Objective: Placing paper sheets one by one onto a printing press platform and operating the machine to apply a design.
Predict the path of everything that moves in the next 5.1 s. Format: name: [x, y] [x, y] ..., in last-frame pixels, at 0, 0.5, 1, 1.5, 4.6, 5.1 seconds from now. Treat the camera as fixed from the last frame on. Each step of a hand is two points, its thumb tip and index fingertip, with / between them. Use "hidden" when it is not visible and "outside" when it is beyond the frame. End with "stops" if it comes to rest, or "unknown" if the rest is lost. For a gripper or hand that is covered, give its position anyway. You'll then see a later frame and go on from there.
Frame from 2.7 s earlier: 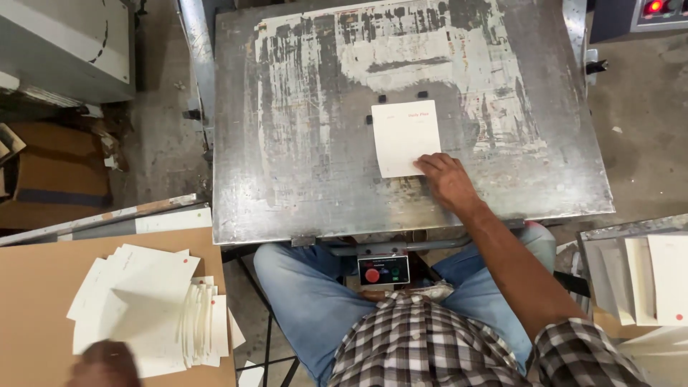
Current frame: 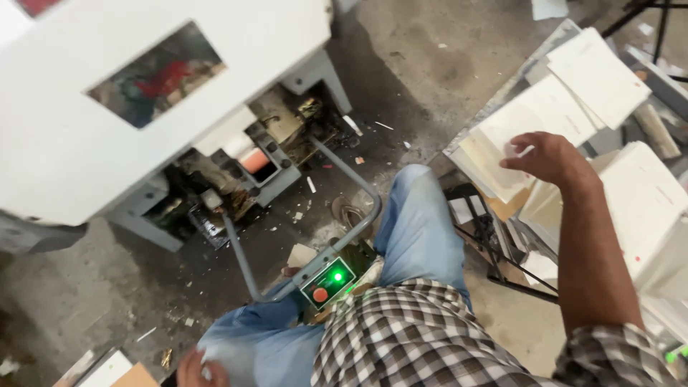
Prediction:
white printed paper sheet: hidden [213, 136] [250, 167] outside hidden outside
white printed paper sheet: [532, 120] [542, 124] [506, 75] [277, 174] hidden [229, 133]
white printed paper sheet: hidden hidden [535, 139] [535, 139] [535, 139] [544, 126]
left hand: [217, 377]/[216, 365] [265, 193]/[262, 186] [259, 199]/[260, 194] outside [208, 376]/[205, 365] [272, 205]/[269, 194]
right hand: [505, 165]/[517, 146] [551, 152]/[546, 151] [534, 114]/[529, 113] [321, 201]/[301, 191] [511, 170]/[523, 148] [517, 165]/[527, 148]

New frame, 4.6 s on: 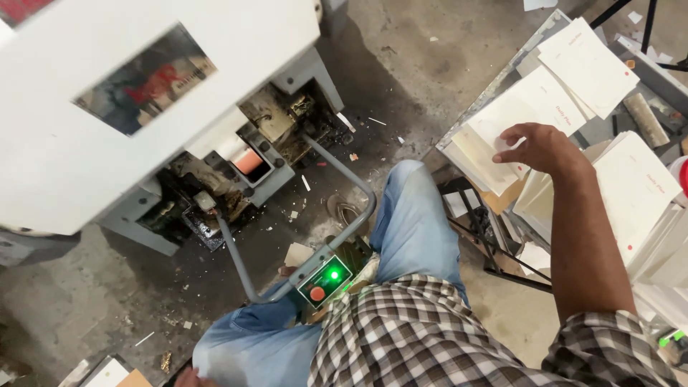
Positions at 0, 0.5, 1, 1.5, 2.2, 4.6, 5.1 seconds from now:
white printed paper sheet: hidden [207, 136] [228, 162] outside outside hidden outside
white printed paper sheet: [527, 113] [529, 115] [529, 79] [282, 170] [256, 166] hidden [215, 148]
white printed paper sheet: hidden hidden [517, 131] [517, 131] [517, 131] [517, 131] [524, 112]
left hand: [203, 378]/[199, 368] [255, 207]/[251, 196] [240, 194]/[243, 192] outside outside [205, 346]/[204, 338] [257, 196]/[248, 184]
right hand: [496, 161]/[507, 138] [503, 155]/[512, 138] [540, 119]/[528, 108] [317, 197]/[293, 190] [293, 188]/[274, 185] [498, 159]/[507, 136] [530, 148]/[524, 148]

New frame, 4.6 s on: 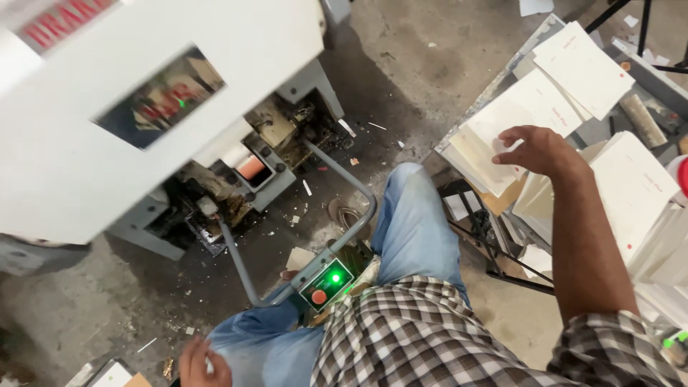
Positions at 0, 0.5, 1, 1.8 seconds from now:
white printed paper sheet: hidden [220, 153] [225, 163] outside
white printed paper sheet: [523, 115] [523, 115] [420, 137] [260, 171]
left hand: [209, 349]/[208, 340] [260, 199]/[252, 187] [226, 193]/[225, 191] outside
right hand: [498, 162]/[507, 139] [530, 151]/[524, 151] unknown

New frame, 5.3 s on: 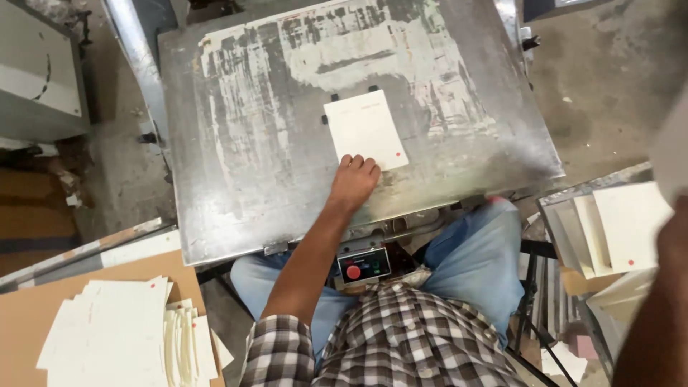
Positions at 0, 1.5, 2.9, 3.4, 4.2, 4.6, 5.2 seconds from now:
white printed paper sheet: [365, 131] [111, 365] hidden hidden [111, 355] stops
white printed paper sheet: [672, 151] [365, 139] hidden hidden [346, 64] [365, 130] [48, 213]
white printed paper sheet: [632, 224] [632, 224] [632, 224] [632, 224] [656, 205] [533, 179] [374, 146]
left hand: [367, 179]/[367, 172] [146, 353]/[152, 359] unknown
right hand: [661, 199]/[648, 196] [393, 177]/[381, 161] [583, 205]/[606, 199] [609, 237]/[632, 220] [634, 235]/[627, 226] [638, 192]/[632, 194] [399, 187]/[383, 169]

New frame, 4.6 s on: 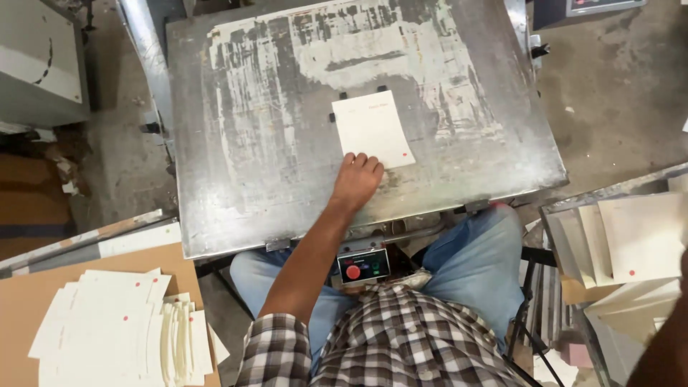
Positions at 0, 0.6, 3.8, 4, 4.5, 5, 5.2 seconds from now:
white printed paper sheet: [372, 131] [48, 202] hidden hidden hidden [138, 372] [138, 372]
white printed paper sheet: [538, 187] [378, 147] hidden hidden [374, 137] [307, 145] [126, 205]
white printed paper sheet: [643, 234] [643, 234] [643, 234] [643, 234] outside [458, 136] [400, 159]
left hand: [371, 174]/[372, 168] [19, 271]/[15, 280] unknown
right hand: [642, 205]/[635, 206] [403, 189]/[388, 170] [617, 251]/[642, 235] [622, 253]/[641, 240] outside [503, 186]/[498, 168] [421, 202]/[409, 182]

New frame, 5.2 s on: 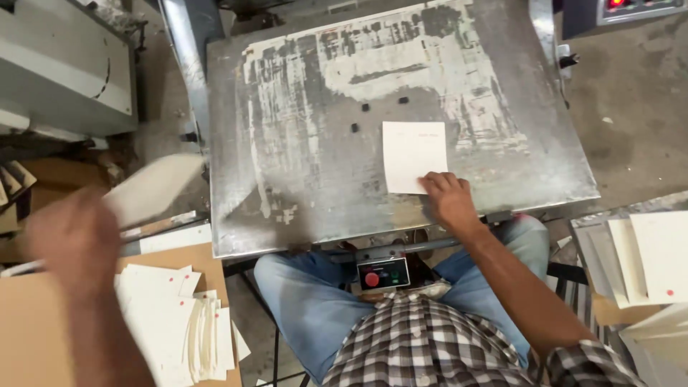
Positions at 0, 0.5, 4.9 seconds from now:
white printed paper sheet: [153, 188] [130, 343] [151, 329]
white printed paper sheet: [415, 157] [384, 144] [27, 342]
white printed paper sheet: [662, 256] [662, 256] [391, 144]
left hand: [101, 207]/[104, 206] [150, 347]/[160, 357] [33, 352]/[38, 356]
right hand: [433, 197]/[422, 177] [414, 181]/[399, 166] [420, 181]/[405, 167]

